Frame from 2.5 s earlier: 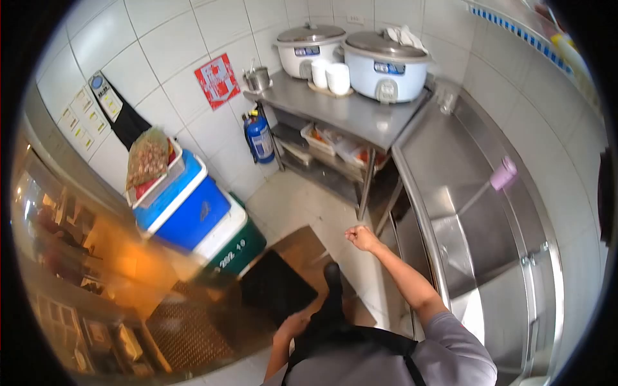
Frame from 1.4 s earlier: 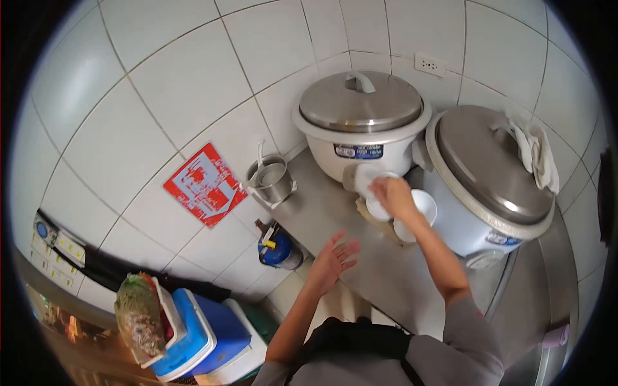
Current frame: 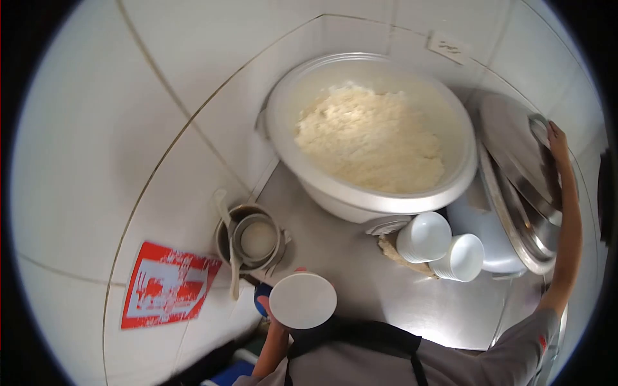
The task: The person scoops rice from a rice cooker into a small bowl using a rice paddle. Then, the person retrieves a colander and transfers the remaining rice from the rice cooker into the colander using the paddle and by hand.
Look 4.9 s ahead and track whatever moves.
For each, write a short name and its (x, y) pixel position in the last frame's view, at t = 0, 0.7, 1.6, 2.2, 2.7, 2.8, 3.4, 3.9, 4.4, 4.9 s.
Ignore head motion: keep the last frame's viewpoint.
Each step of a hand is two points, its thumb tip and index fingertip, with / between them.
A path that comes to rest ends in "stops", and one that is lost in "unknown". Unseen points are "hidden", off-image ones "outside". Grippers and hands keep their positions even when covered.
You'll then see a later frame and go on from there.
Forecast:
small white bowl: (303, 300) (347, 308) (252, 326) (309, 82) (300, 88) (301, 89) (305, 90) (293, 89) stops
white plastic rice paddle: (235, 262) (238, 281) (239, 172) (383, 80) (417, 130) (418, 139) (393, 85) (404, 93) (424, 116) (429, 113)
left hand: (255, 297)/(297, 270) (310, 311)/(336, 297) (238, 332)/(251, 283) (297, 74)/(287, 72) (277, 81)/(281, 81) (277, 81)/(282, 79) (300, 75)/(285, 80) (288, 70)/(269, 80) stops
right hand: (548, 126)/(548, 120) (232, 276)/(226, 267) (274, 195)/(268, 179) (389, 77)/(381, 74) (420, 127)/(417, 125) (422, 135)/(416, 132) (396, 80)/(393, 84) (408, 94)/(402, 93) (430, 115)/(428, 113) (435, 114)/(430, 110)

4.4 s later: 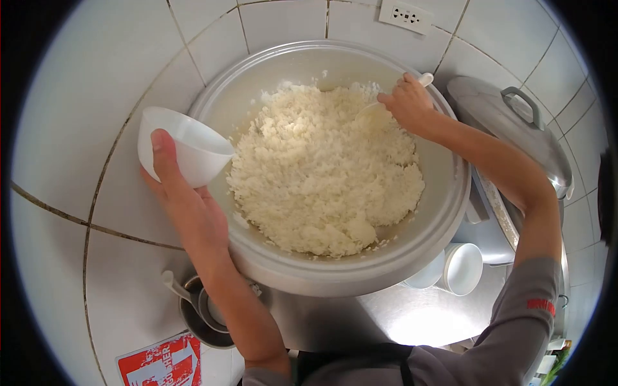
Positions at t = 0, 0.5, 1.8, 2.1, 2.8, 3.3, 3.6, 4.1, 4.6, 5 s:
small white bowl: (184, 147) (186, 145) (194, 144) (195, 142) (196, 142) (195, 140) (196, 139) (197, 139) (213, 133) (229, 108)
white plastic rice paddle: (384, 107) (390, 102) (324, 181) (325, 194) (301, 187) (279, 191) (287, 195) (308, 208) (333, 87) (274, 5)
left hand: (155, 137)/(154, 139) (155, 136)/(155, 134) (151, 145)/(164, 133) (154, 137)/(166, 128) (151, 143)/(164, 132) (155, 136)/(165, 126) (158, 131)/(163, 123) (155, 132)/(166, 124) (163, 123)/(200, 114) (162, 104)/(241, 73)
right hand: (395, 108)/(391, 105) (402, 105)/(394, 101) (341, 178)/(348, 169) (341, 194)/(350, 188) (313, 182)/(322, 178) (290, 188)/(300, 175) (299, 193)/(307, 180) (320, 204)/(329, 191) (356, 81)/(361, 90) (309, 2)/outside

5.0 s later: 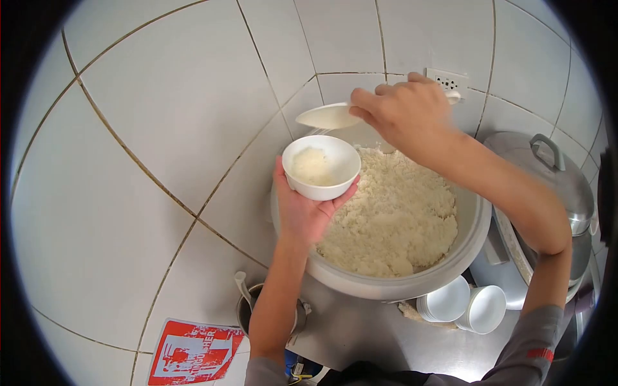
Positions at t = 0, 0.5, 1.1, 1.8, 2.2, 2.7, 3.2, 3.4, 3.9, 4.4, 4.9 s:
small white bowl: (321, 167) (287, 161) (283, 165) stops
white plastic rice paddle: (346, 114) (385, 150) (384, 180) (379, 158) (393, 164) (375, 175) (362, 186) (357, 190) (356, 179) (348, 185) (337, 199)
left hand: (282, 158)/(327, 146) (253, 159)/(276, 146) (253, 159)/(271, 149) unknown
right hand: (363, 114)/(370, 107) (389, 145)/(386, 141) (391, 178)/(397, 168) (385, 158)/(389, 149) (393, 164)/(402, 153) (377, 179)/(389, 176) (364, 189)/(380, 189) (360, 195)/(376, 194) (359, 182)/(377, 185) (353, 187)/(364, 185) (343, 200)/(352, 197)

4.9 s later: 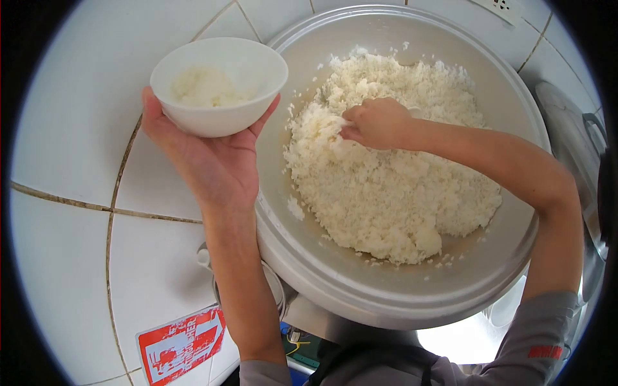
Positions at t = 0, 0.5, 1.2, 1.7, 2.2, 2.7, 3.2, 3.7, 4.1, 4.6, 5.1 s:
small white bowl: (218, 86) (222, 82) (221, 81) (280, 85) (244, 80) (238, 80) (236, 78) (240, 80) (232, 80) stops
white plastic rice paddle: (334, 128) (340, 176) (379, 188) outside (256, 40) (410, 36) (402, 51) (385, 57) (391, 74) (380, 83) (406, 79)
left hand: (147, 95)/(198, 58) (146, 87)/(202, 56) (147, 90)/(202, 55) (189, 68)/(285, 42) (153, 85)/(265, 35) (148, 93)/(227, 49) (149, 83)/(221, 47) (154, 87)/(219, 48) stops
right hand: (343, 132)/(357, 126) (356, 181)/(366, 163) (393, 190)/(413, 184) outside (306, 13)/outside (418, 33)/(422, 32) (417, 44)/(417, 42) (395, 55)/(399, 49) (402, 75)/(410, 67) (394, 73)/(393, 72) (425, 69)/(421, 66)

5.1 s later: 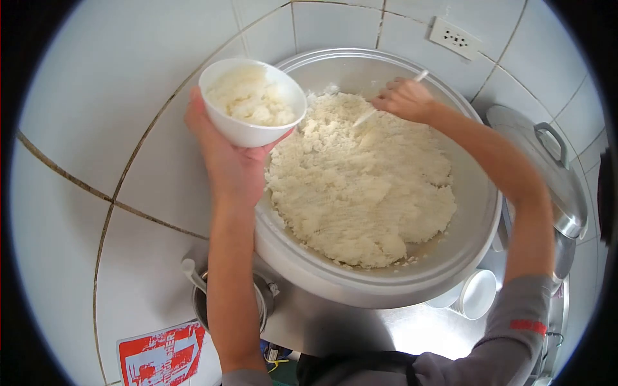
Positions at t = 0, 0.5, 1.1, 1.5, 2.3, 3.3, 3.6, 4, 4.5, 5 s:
white plastic rice paddle: (372, 113) (399, 121) (372, 131) (399, 115) (436, 113) (416, 132) (424, 138) (424, 140) (414, 152) (421, 147)
left hand: (193, 92)/(240, 76) (192, 90)/(237, 76) (193, 89)/(237, 74) (197, 90)/(239, 75) (185, 94)/(226, 77) (195, 93)/(232, 74) (188, 93)/(226, 75) (190, 90)/(230, 75) (191, 89)/(230, 76) (197, 92)/(227, 79)
right hand: (388, 104)/(385, 102) (408, 121)/(410, 121) (392, 132)/(378, 129) (405, 115)/(392, 114) (436, 120)/(435, 116) (432, 137)/(433, 137) (436, 144)/(439, 142) (430, 143)/(438, 139) (423, 154)/(429, 152) (432, 155)/(434, 151)

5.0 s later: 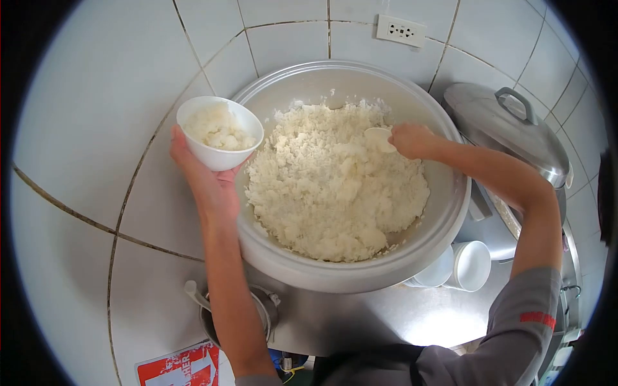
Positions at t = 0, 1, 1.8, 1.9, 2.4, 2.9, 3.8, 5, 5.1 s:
small white bowl: (219, 132) (221, 132) (221, 133) (222, 132) (225, 134) (224, 132) (222, 131) (236, 126) (236, 129)
white plastic rice paddle: (384, 140) (365, 149) (356, 190) (353, 190) (328, 159) (297, 170) (307, 220) (247, 102) (241, 80)
left hand: (171, 133)/(195, 117) (173, 131)/(196, 113) (171, 131)/(195, 114) (174, 128)/(198, 112) (177, 129)/(201, 113) (175, 129)/(200, 112) (170, 132)/(200, 113) (183, 121)/(232, 107) (181, 120)/(232, 104)
right hand: (395, 146)/(398, 141) (370, 150)/(379, 149) (363, 186)/(375, 186) (361, 189)/(376, 197) (339, 158)/(353, 168) (310, 171)/(317, 172) (322, 222)/(333, 234) (265, 100)/(287, 102) (270, 74)/(291, 81)

